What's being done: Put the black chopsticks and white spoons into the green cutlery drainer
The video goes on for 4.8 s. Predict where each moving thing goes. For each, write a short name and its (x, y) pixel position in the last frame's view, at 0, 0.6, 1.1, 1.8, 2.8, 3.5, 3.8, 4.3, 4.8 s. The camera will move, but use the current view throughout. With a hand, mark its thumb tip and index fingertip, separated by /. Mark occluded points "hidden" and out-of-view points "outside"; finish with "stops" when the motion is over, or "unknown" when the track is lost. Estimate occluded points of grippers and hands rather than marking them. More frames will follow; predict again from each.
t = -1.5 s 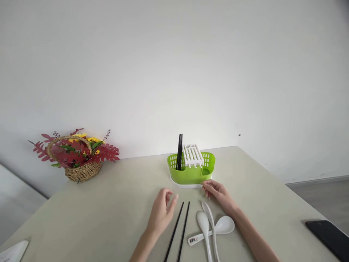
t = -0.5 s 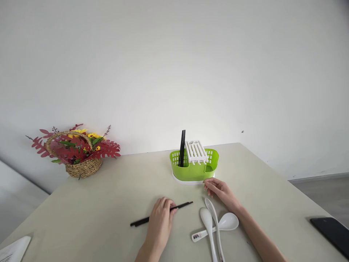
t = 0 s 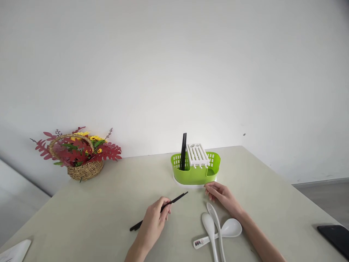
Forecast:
pair of black chopsticks: (159, 211) (166, 190) (184, 191) (181, 192) (181, 193) (181, 193) (181, 191) (171, 181) (156, 149)
left hand: (171, 204)/(172, 209) (157, 176)/(163, 182) (175, 188)/(178, 189) (173, 189)/(179, 185) (179, 191)/(183, 196) (179, 191)/(182, 190) (176, 189)/(178, 192) (164, 178)/(166, 181) (154, 147)/(154, 151)

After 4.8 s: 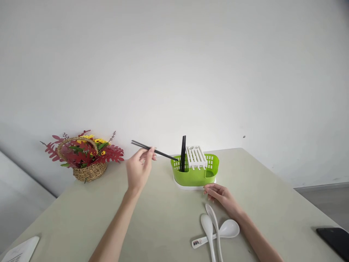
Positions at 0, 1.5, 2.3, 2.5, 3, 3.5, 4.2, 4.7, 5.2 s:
white soup spoon: (217, 229) (217, 229) (217, 229) (217, 229) (219, 237) (220, 237) (165, 173) (176, 159) (176, 160)
left hand: (154, 150)/(155, 154) (204, 211)/(202, 212) (223, 220)/(213, 208) (224, 221)/(213, 210) (219, 211)/(219, 210) (221, 211)/(223, 212) (153, 165)/(149, 162) (166, 153)/(167, 148) (169, 162)/(178, 158)

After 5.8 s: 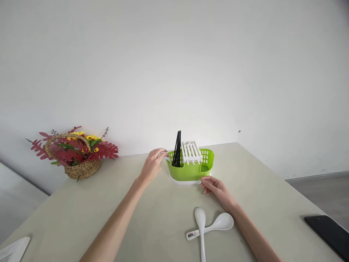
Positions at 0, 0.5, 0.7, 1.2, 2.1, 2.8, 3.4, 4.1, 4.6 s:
white soup spoon: (202, 233) (202, 233) (202, 233) (202, 233) (202, 236) (166, 163) (169, 158) (170, 162) (170, 164)
left hand: (158, 159)/(170, 157) (160, 160)/(174, 153) (165, 164)/(179, 157) (209, 217)/(198, 199) (208, 222)/(199, 204) (167, 153)/(168, 156) (168, 159)/(172, 158) (165, 163)/(166, 158) (164, 179)/(165, 180)

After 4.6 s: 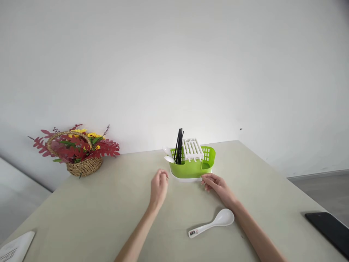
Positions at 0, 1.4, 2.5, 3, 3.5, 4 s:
white soup spoon: (213, 224) (183, 192) (194, 166) (180, 155) (177, 162) (217, 150)
left hand: (166, 176)/(167, 177) (184, 193)/(189, 204) (195, 209)/(194, 205) (196, 214)/(198, 215) stops
right hand: (204, 178)/(201, 179) (198, 184)/(193, 184) (197, 160)/(197, 158) (179, 154)/(177, 153) (177, 163)/(173, 163) (183, 167)/(176, 153)

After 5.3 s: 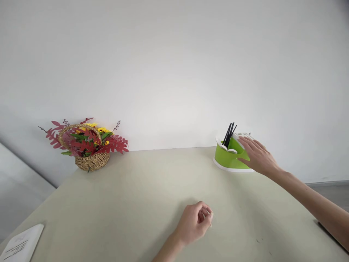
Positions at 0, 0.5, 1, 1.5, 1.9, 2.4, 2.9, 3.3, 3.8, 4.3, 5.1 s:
left hand: (212, 216)/(213, 218) (207, 204)/(208, 211) (195, 197)/(197, 193) (198, 200)/(201, 195) stops
right hand: (240, 154)/(238, 139) (217, 184)/(210, 170) (189, 191)/(183, 195) (190, 190)/(185, 198) stops

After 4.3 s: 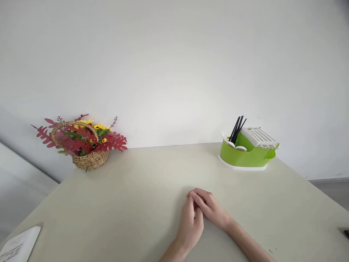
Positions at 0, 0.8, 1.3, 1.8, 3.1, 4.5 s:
bundle of black chopsticks: (236, 131) (236, 131) (236, 131) (236, 131) (236, 131) (183, 148)
green cutlery drainer: (247, 152) (247, 152) (247, 152) (246, 151) (201, 171) (200, 171)
left hand: (200, 202)/(205, 197) (201, 203)/(205, 198) (205, 209)/(210, 211) (207, 212)/(212, 214) (208, 216)/(213, 222) (193, 148)/(197, 148)
right hand: (192, 192)/(187, 201) (193, 192)/(187, 201) (239, 170)/(242, 167) (251, 165)/(261, 154) (216, 199)/(212, 181) (226, 187)/(228, 176)

